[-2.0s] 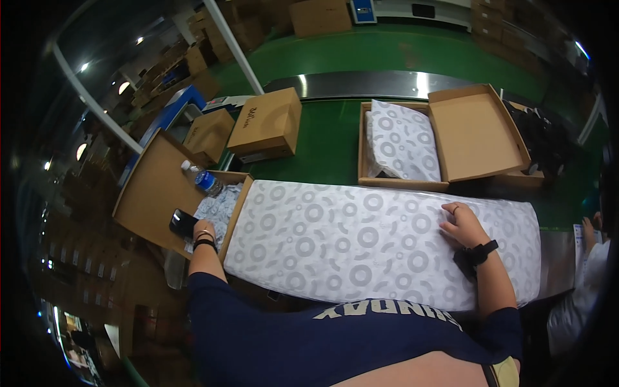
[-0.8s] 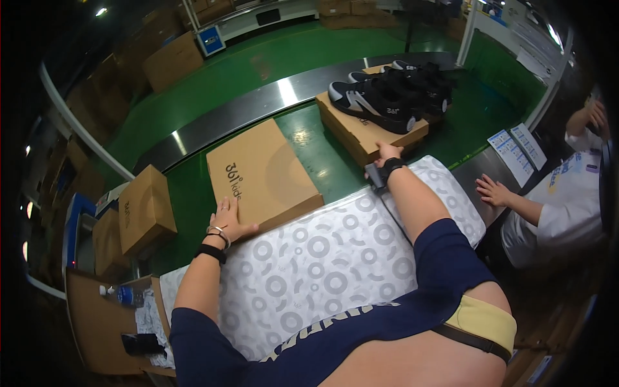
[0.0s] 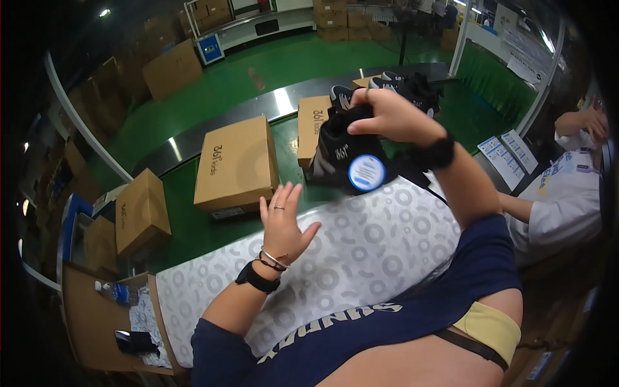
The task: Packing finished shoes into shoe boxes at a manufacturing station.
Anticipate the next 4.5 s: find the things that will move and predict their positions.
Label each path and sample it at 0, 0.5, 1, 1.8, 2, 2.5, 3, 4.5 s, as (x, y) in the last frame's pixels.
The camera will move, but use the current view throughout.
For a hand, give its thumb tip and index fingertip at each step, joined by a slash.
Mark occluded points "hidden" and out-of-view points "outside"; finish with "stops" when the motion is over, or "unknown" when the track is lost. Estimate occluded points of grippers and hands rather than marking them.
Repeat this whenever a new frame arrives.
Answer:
black and silver sneaker: (346, 150) (274, 291) (267, 303) hidden hidden hidden hidden hidden
black and silver sneaker: (343, 97) (343, 97) (343, 97) (343, 97) (343, 97) (346, 116) (349, 241) (328, 193)
patterned white tissue sheet: (324, 259) (324, 259) (266, 290) (333, 248) (335, 254) (316, 257) (301, 264) (302, 258)
left hand: (316, 223)/(299, 187) (245, 283)/(260, 270) (199, 337)/(180, 339) (313, 298)/(310, 259) (313, 277)/(312, 247) (320, 281)/(321, 252) (311, 273)/(307, 237) (312, 278)/(305, 245)
right hand: (354, 129)/(358, 114) (266, 220)/(260, 200) (300, 240)/(293, 223) (367, 200)/(360, 182) (366, 210)/(368, 177) (342, 113)/(346, 103) (381, 283)/(376, 280) (438, 217)/(439, 202)

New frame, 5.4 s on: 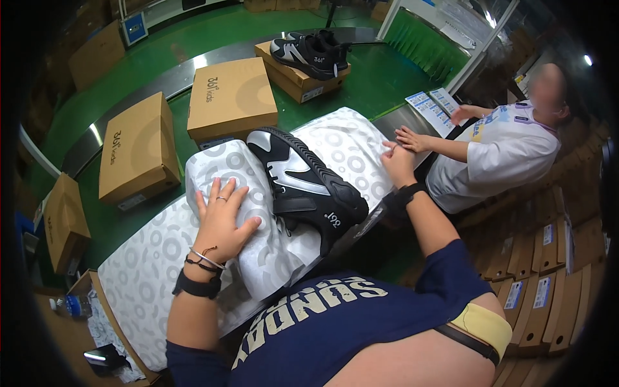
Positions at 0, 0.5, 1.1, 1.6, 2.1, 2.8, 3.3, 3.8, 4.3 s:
brown 361 kids shoe box: (232, 100) (232, 100) (204, 113) (198, 129) (198, 129) (198, 129) (198, 129) (198, 129) (202, 122)
patterned white tissue sheet: (251, 218) (284, 185) (284, 185) (273, 188) (243, 141) (196, 124) (196, 124) (196, 124) hidden
left hand: (258, 221)/(245, 188) (246, 154)/(210, 148) (171, 150)/(177, 161) (180, 171)/(188, 174) (189, 163)/(191, 144) (92, 321)/(93, 322) (97, 320)/(99, 324) (72, 299)/(74, 301) (160, 153)/(153, 153)
right hand: (386, 156)/(385, 145) (312, 92)/(310, 71) (252, 141)/(230, 125) (292, 108)/(294, 114) (299, 153)/(280, 140) (272, 181)/(259, 163) (280, 177)/(272, 159) (274, 170)/(266, 157) (252, 149)/(241, 121)

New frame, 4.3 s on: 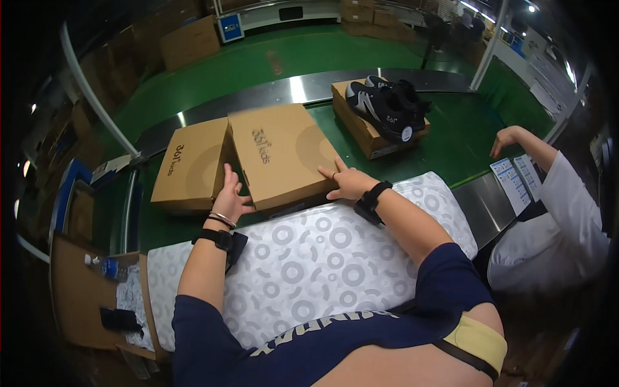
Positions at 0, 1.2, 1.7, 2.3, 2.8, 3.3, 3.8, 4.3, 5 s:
brown 361 kids shoe box: (285, 155) (275, 143) (235, 157) stops
black and silver sneaker: (382, 111) (355, 125) (359, 224) (302, 256) (309, 261) (311, 259) (311, 259) (311, 259) (295, 259)
patterned white tissue sheet: (314, 261) (314, 261) (314, 261) (314, 261) (256, 281) (257, 283) (237, 289) (237, 262) (224, 290)
left hand: (236, 176)/(230, 171) (271, 191)/(267, 163) (334, 165)/(339, 155) (186, 290)/(181, 283) (185, 317)/(169, 310) (168, 323)/(165, 323) (143, 282)/(145, 275) (364, 311)/(374, 293) (307, 362)/(305, 331)
right hand: (329, 195)/(324, 163) (383, 137)/(386, 123) (372, 240)/(371, 206) (295, 205)/(293, 187) (304, 214)/(307, 201) (354, 219)/(353, 209) (337, 217)/(334, 203) (373, 199)/(352, 178) (273, 271)/(249, 235)

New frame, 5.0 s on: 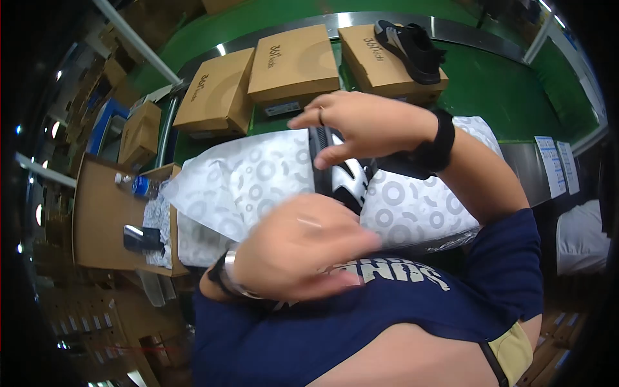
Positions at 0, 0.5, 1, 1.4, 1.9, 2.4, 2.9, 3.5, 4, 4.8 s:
brown 361 kids shoe box: (387, 66) (387, 66) (387, 66) (387, 66) (387, 66) (387, 66) (387, 66) (387, 66) (387, 66) (361, 58)
black and silver sneaker: (410, 50) (410, 50) (410, 50) (396, 47) (421, 50) (427, 150) (423, 186) (423, 186) hidden hidden
patterned white tissue sheet: (266, 179) (269, 199) (398, 171) (367, 180) (376, 172) (352, 152) (351, 164) (352, 163) (388, 169) (391, 166)
left hand: (348, 267)/(356, 221) (188, 200)/(191, 189) (383, 176)/(393, 130) (387, 194)/(409, 167) (397, 208)/(430, 168) (398, 235)/(402, 218) (353, 207)/(360, 179) (361, 209)/(366, 174) (366, 101)/(357, 92) (348, 139)/(343, 106)
right hand: (325, 161)/(304, 122) (344, 169)/(330, 130) (425, 94)/(414, 79) (419, 76)/(424, 66) (428, 36)/(428, 30) (437, 203)/(445, 189) (481, 199)/(483, 192) (498, 190)/(498, 183) (455, 230)/(457, 237) (415, 63)/(420, 56)

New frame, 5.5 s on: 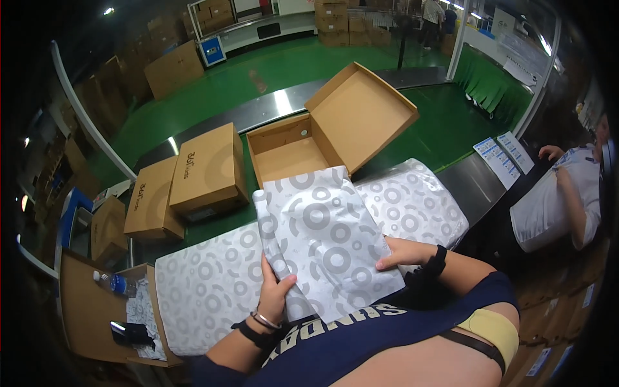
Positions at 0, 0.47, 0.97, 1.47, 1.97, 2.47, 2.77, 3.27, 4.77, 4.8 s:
brown 361 kids shoe box: (295, 153) (295, 153) (295, 153) (295, 153) (295, 153) (295, 153) (295, 153) (296, 155) (327, 130) (329, 130)
black and silver sneaker: hidden (315, 180) (313, 153) stops
patterned white tissue sheet: (327, 242) (301, 132) (314, 129) stops
small white desiccant packet: hidden hidden hidden hidden hidden (114, 222) (291, 126) hidden (267, 135) (268, 135)
left hand: (294, 274)/(272, 247) (264, 144)/(270, 137) (180, 212)/(180, 206) (154, 296)/(154, 301) (147, 311)/(148, 313) (113, 226)/(111, 223) (279, 161)/(276, 145) (268, 182)/(252, 164) (268, 146)/(266, 145) (267, 146)/(265, 145)
right hand: (378, 268)/(363, 245) (331, 151)/(328, 149) (342, 219)/(338, 196) (356, 219)/(353, 196) (340, 220)/(337, 195) (340, 216)/(336, 193) (337, 213)/(337, 194) (361, 179)/(367, 168) (345, 144)/(348, 146) (345, 144)/(348, 144)

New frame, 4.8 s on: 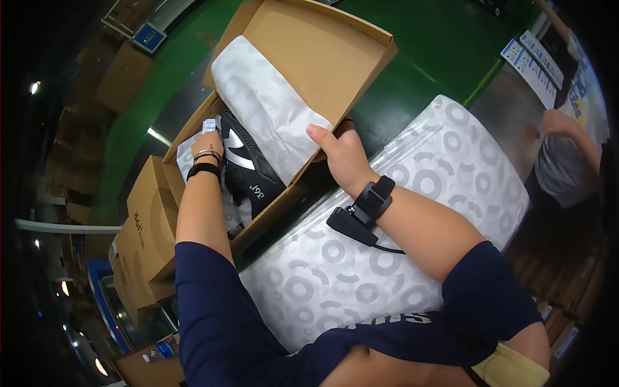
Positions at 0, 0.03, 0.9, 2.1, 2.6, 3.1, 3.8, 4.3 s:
brown 361 kids shoe box: (247, 169) (249, 169) (236, 170) (205, 200) (202, 193) (209, 207) (205, 214) (205, 214)
small white desiccant packet: (209, 125) (210, 125) (209, 126) (172, 194) (177, 186) (316, 309) (306, 318) (306, 318)
left hand: (216, 138)/(216, 135) (216, 138)/(215, 136) (214, 141)/(213, 145) (175, 195)/(174, 194) (177, 187)/(179, 185) (303, 309)/(296, 300) (318, 335)/(308, 317) (305, 333)/(272, 318)
right hand: (312, 125)/(320, 113) (310, 126)/(318, 112) (303, 134)/(306, 123) (284, 215)/(257, 194) (277, 217)/(250, 202) (275, 225)/(243, 206) (431, 262)/(432, 226) (473, 183)/(487, 158)

